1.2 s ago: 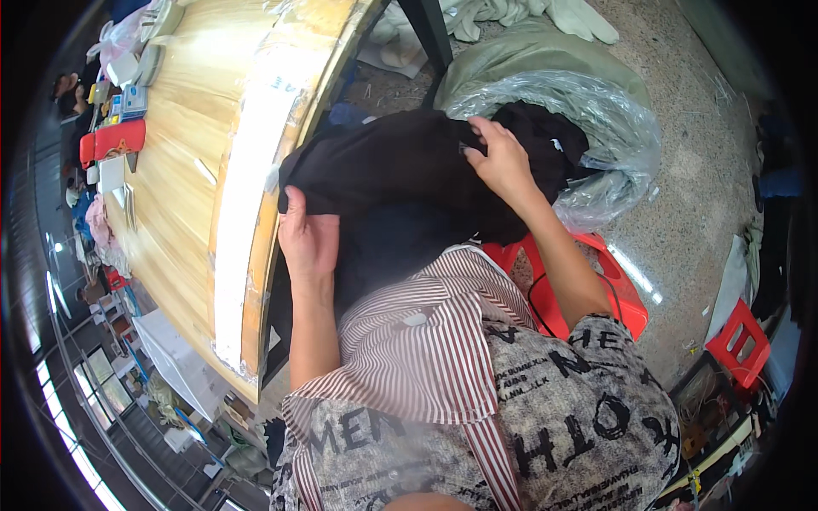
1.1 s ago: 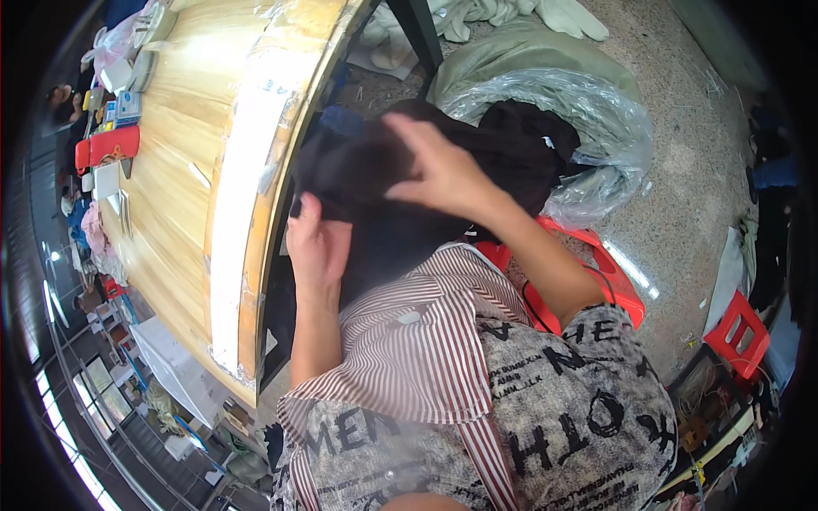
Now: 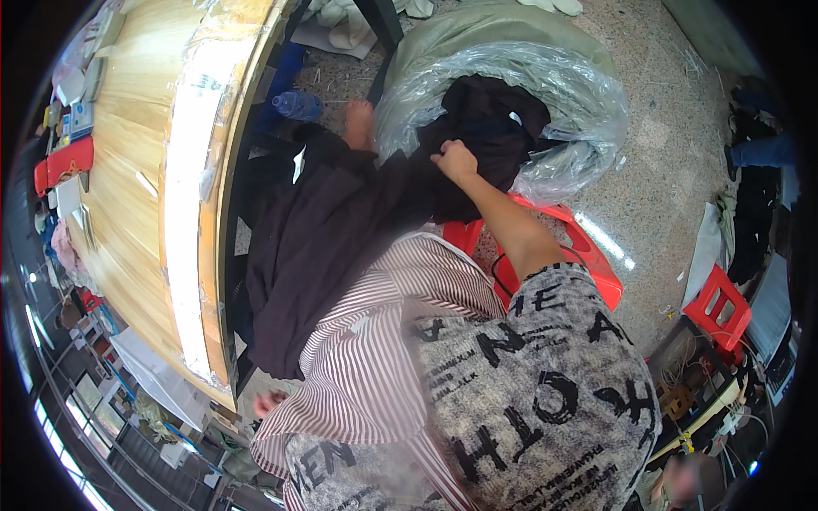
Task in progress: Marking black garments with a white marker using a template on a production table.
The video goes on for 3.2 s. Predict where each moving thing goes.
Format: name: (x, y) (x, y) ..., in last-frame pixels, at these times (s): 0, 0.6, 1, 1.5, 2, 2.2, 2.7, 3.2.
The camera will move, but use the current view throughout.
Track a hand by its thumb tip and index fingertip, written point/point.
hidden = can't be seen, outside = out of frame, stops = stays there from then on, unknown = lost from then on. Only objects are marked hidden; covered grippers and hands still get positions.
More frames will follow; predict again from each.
black garment: (476, 141) (460, 133) (379, 241) (336, 269) (332, 400) hidden hidden hidden
black garment: hidden hidden (511, 103) (490, 99) (447, 240) (357, 238) (318, 272) (295, 274)
navy-black garment: hidden hidden (469, 159) (469, 159) (469, 159) (469, 159) (475, 139) (411, 134)
left hand: (264, 384)/(259, 379) (215, 326)/(201, 308) (339, 290)/(334, 251) (340, 106)/(340, 106) (218, 311)/(182, 297) (224, 300)/(192, 287) (209, 391)/(188, 392) (210, 291)/(202, 276)
right hand: (436, 153)/(448, 150) (499, 75)/(492, 99) (341, 162)/(332, 157) (443, 88)/(443, 81) (240, 336)/(233, 318) (277, 466)/(264, 463) (468, 158)/(482, 155) (365, 4)/(350, 6)

